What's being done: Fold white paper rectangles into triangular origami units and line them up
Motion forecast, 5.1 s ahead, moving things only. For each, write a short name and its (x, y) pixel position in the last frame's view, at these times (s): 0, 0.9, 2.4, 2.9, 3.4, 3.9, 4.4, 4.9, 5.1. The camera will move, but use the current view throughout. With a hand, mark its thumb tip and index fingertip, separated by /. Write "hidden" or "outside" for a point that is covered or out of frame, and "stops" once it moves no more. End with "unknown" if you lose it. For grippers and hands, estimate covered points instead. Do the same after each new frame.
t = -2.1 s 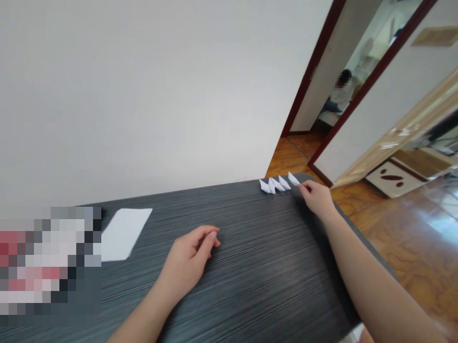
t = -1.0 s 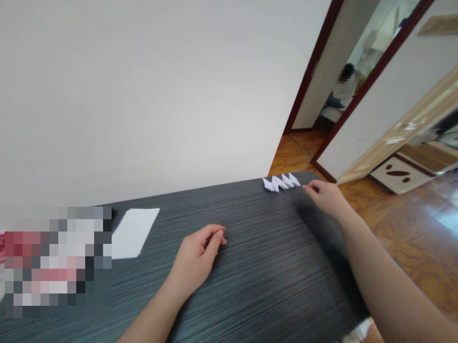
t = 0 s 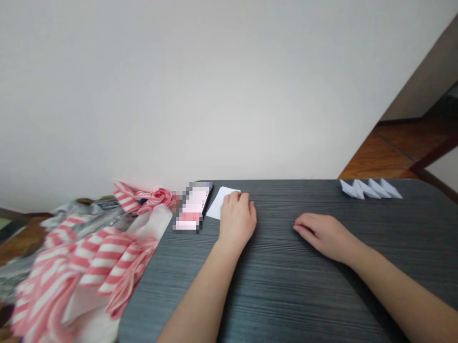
white paper rectangle: (223, 203) (228, 200) (293, 214) (294, 224) (298, 222) (298, 221) (299, 222) (302, 228) (305, 233)
left hand: (252, 203)/(250, 199) (236, 203)/(233, 208) (282, 212)/(281, 210) (282, 214)/(286, 215) (286, 215)/(286, 208) (287, 215)/(289, 227) (287, 216)/(290, 229) (294, 222)/(295, 237) (296, 226)/(296, 243)
right hand: (298, 229)/(296, 232) (303, 221)/(297, 209) (303, 217)/(305, 222) (309, 219)/(300, 221) (305, 217)/(299, 214) (305, 216)/(299, 214) (304, 216)/(299, 214) (302, 220)/(296, 220) (300, 221)/(295, 223)

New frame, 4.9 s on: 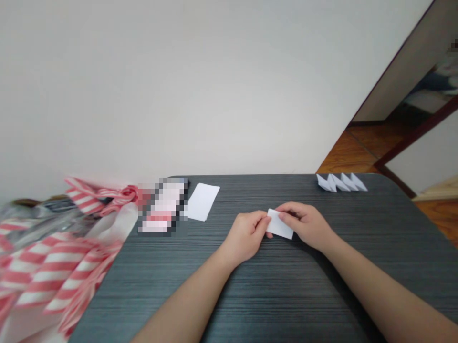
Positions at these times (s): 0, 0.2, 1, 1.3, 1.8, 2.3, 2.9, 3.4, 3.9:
white paper rectangle: (280, 224) (282, 228) (282, 231) (279, 229) (276, 224) (273, 220) (272, 228) (276, 226) (281, 234)
left hand: (271, 219)/(273, 234) (273, 223)/(273, 239) (272, 224)/(271, 240) (270, 220)/(269, 238) (266, 217)/(266, 233) (264, 213)/(264, 227) (266, 215)/(266, 225) (266, 213)/(266, 230) (274, 224)/(276, 236)
right hand: (279, 216)/(274, 216) (277, 217)/(273, 219) (277, 216)/(276, 225) (278, 215)/(279, 225) (281, 213)/(283, 223) (284, 210)/(283, 220) (283, 217)/(283, 226) (285, 212)/(290, 222) (283, 215)/(283, 222)

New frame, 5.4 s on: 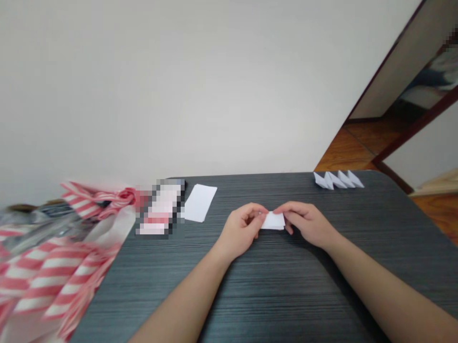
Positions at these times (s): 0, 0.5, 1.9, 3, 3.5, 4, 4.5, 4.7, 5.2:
left hand: (266, 215)/(268, 216) (268, 216)/(269, 212) (270, 221)/(271, 234) (273, 224)/(273, 237) (270, 221)/(271, 235) (268, 219)/(267, 231) (266, 218)/(264, 229) (268, 218)/(266, 230) (269, 219)/(269, 237)
right hand: (283, 214)/(274, 217) (278, 215)/(272, 214) (274, 218)/(269, 216) (274, 216)/(274, 224) (275, 216)/(275, 225) (278, 215)/(279, 225) (281, 213)/(287, 225) (279, 218)/(283, 229) (277, 218)/(280, 230)

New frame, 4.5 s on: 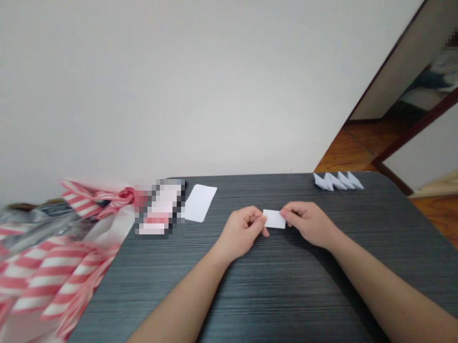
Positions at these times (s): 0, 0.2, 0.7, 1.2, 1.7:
white paper rectangle: (274, 219) (274, 226) (272, 229) (273, 232) (274, 224)
left hand: (267, 219)/(264, 230) (269, 219)/(266, 230) (269, 220)/(270, 237) (272, 223)/(269, 239) (267, 217)/(268, 232)
right hand: (282, 213)/(287, 225) (280, 219)/(283, 229) (277, 219)/(281, 231) (276, 220)/(278, 229) (279, 216)/(283, 226)

